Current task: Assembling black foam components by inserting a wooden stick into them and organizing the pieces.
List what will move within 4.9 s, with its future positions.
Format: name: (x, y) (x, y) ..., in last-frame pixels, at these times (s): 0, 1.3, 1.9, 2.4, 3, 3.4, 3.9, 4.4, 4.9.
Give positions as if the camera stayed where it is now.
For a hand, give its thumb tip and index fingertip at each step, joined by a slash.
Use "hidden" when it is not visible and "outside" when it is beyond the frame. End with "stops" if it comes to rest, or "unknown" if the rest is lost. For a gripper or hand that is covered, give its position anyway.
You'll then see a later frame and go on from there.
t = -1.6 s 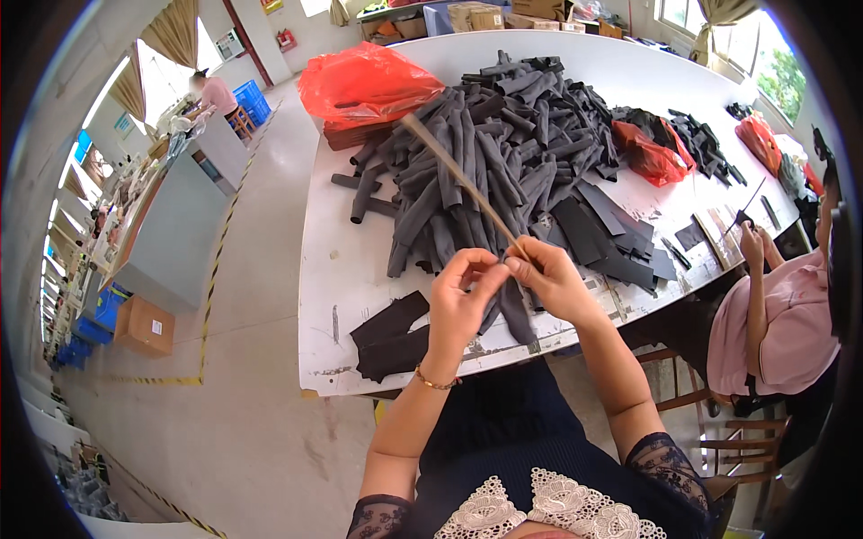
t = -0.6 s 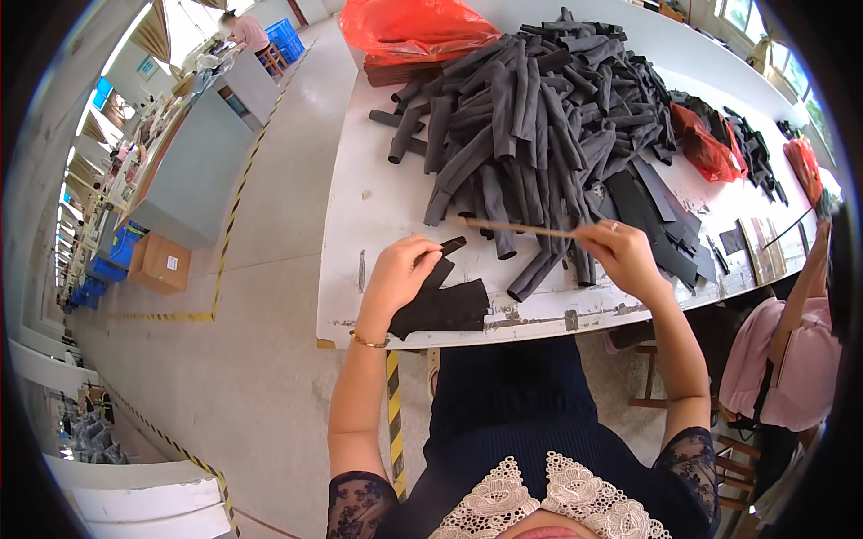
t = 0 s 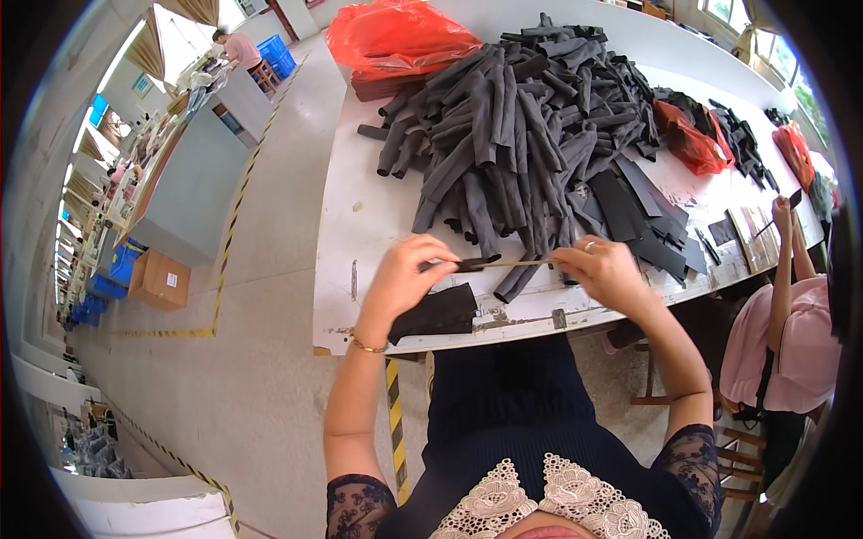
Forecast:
wooden stick: (510, 263) (593, 239) (551, 128) (569, 108) (542, 145) (416, 120) (511, 248) (503, 254) (482, 243)
black foam sleeve: (448, 267) (501, 275) (516, 266) (530, 257) (507, 256) (389, 235) stops
black foam sleeve: hidden hidden (416, 281) (416, 281) (416, 281) (417, 281) (425, 270) (334, 289) (343, 307)
left hand: (454, 264)/(453, 258) (422, 210)/(447, 213) (557, 330)/(554, 347) (534, 251)/(526, 239) (514, 266)/(515, 262) (399, 256)/(388, 253) (418, 252)/(415, 250) (447, 240)/(442, 230) (330, 275)/(313, 255)
right hand: (566, 268)/(558, 252) (526, 312)/(534, 308) (600, 197)/(606, 194) (553, 212)/(547, 200) (503, 223)/(512, 229) (454, 159)/(467, 155) (582, 251)/(579, 241) (575, 262)/(572, 252) (535, 272)/(537, 256)

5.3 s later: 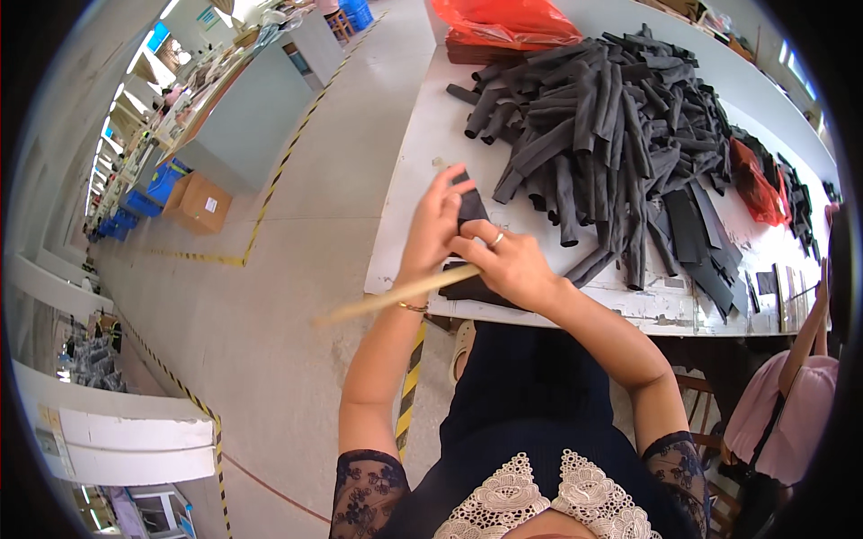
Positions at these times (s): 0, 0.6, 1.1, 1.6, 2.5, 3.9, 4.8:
wooden stick: (402, 292) (665, 180) (603, 256) (592, 271) (591, 270) (585, 297) (664, 366)
black foam sleeve: (469, 208) (553, 231) (531, 200) (531, 198) (542, 206) (588, 243) (578, 377)
left hand: (459, 193)/(461, 169) (594, 249)/(584, 220) (528, 181)/(537, 193) (536, 181)/(538, 190) (559, 210)/(559, 210) (564, 212)/(597, 237) (446, 165)/(463, 163)
right hand: (475, 253)/(459, 241) (605, 218)/(607, 225) (627, 317)/(620, 308) (618, 326)/(612, 323) (622, 326)/(615, 326) (604, 351)/(606, 357) (623, 409)/(624, 399)

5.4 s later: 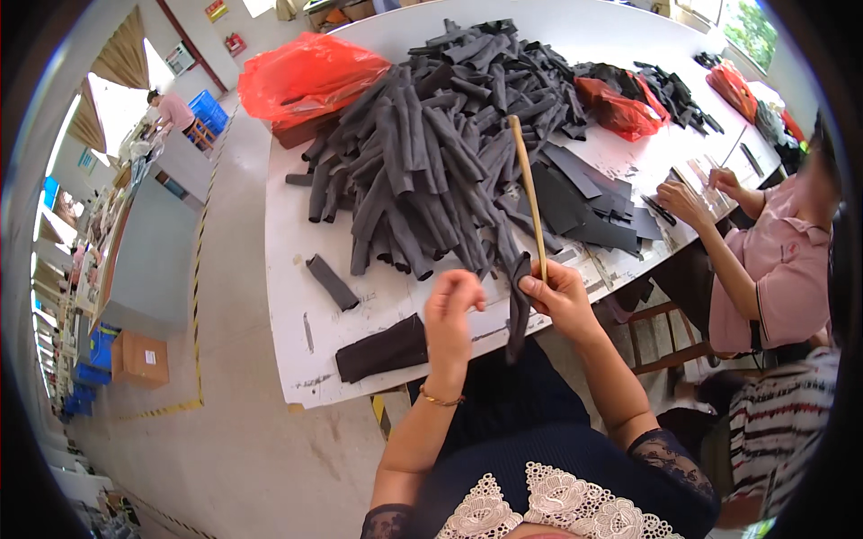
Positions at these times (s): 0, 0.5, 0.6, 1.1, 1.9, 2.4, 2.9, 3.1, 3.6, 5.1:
wooden stick: (530, 197) (531, 200) (485, 227) (486, 156) (412, 170) (372, 334) (551, 353) (571, 355) (435, 303) (451, 355)
black foam sleeve: (518, 307) (519, 303) (506, 305) (486, 271) hidden hidden hidden hidden hidden hidden
black foam sleeve: (384, 348) (384, 348) (384, 348) (384, 348) (388, 339) (386, 341) (351, 339) (345, 326) (343, 342) (389, 337)
left hand: (467, 275)/(477, 280) (485, 263)/(504, 262) (479, 265)/(490, 267) (492, 312)/(502, 331) (409, 342)/(403, 328) (402, 338)/(396, 329) (364, 344)/(355, 340) (357, 331)/(348, 326) (348, 344)/(338, 339) (351, 288)/(375, 289)
right hand: (519, 285)/(525, 287) (524, 281)/(521, 284) (504, 294)/(508, 292) (491, 233)/(509, 242) (469, 198)/(481, 174) (428, 317)/(412, 301) (598, 356)/(599, 342) (619, 360)/(616, 339) (526, 284)/(508, 280) (496, 389)/(498, 382)

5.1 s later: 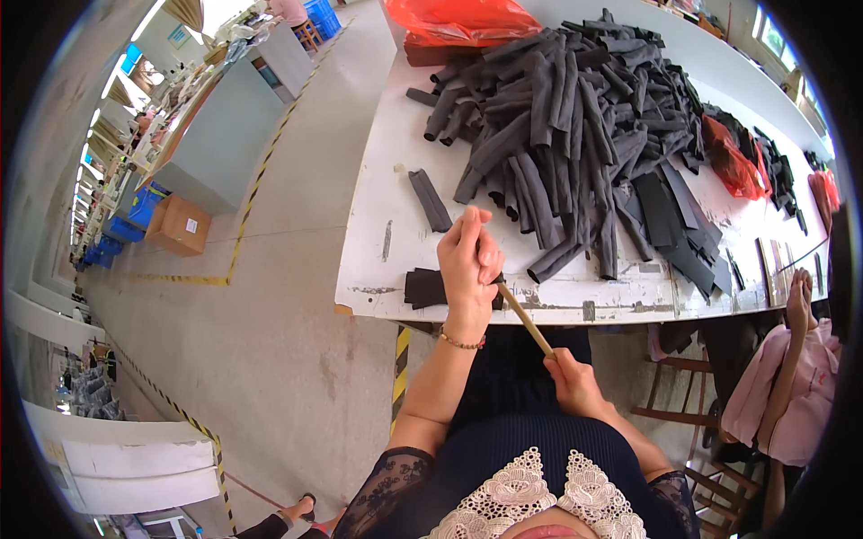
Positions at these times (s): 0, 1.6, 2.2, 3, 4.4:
wooden stick: (520, 314) hidden (478, 103) (516, 157) (489, 262)
black foam sleeve: (488, 269) hidden hidden (525, 267) (450, 198)
black foam sleeve: (437, 287) (437, 287) (437, 287) (437, 287) (476, 264)
left hand: (468, 208)/(489, 218) (493, 268)/(477, 261) (458, 242)/(460, 232) (521, 237)/(521, 234) (538, 291)/(535, 275)

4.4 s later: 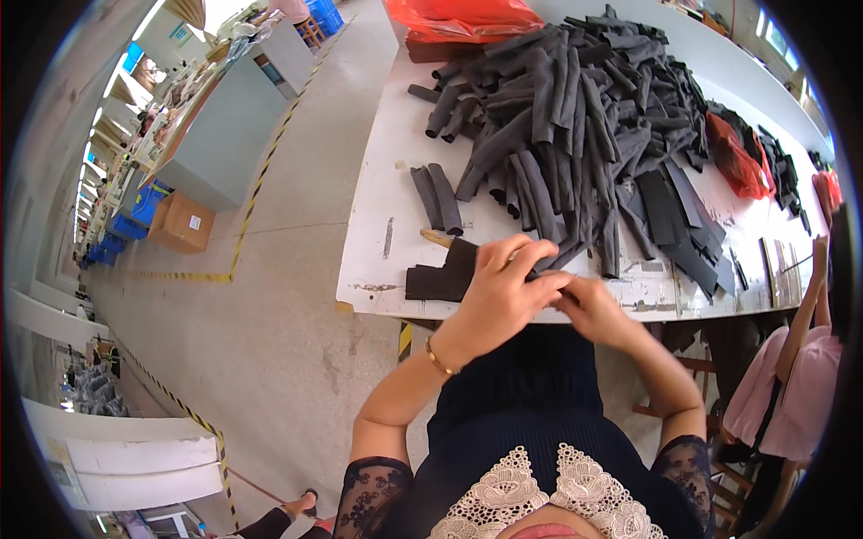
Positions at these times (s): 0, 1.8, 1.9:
wooden stick: (488, 261) (656, 134) (665, 133)
black foam sleeve: (472, 265) (578, 248) (581, 250)
left hand: (537, 291)/(533, 275) (567, 289)/(564, 315) (568, 299)/(567, 326)
right hand: (561, 300)/(548, 277) (600, 210)/(596, 216) (604, 202)/(599, 209)

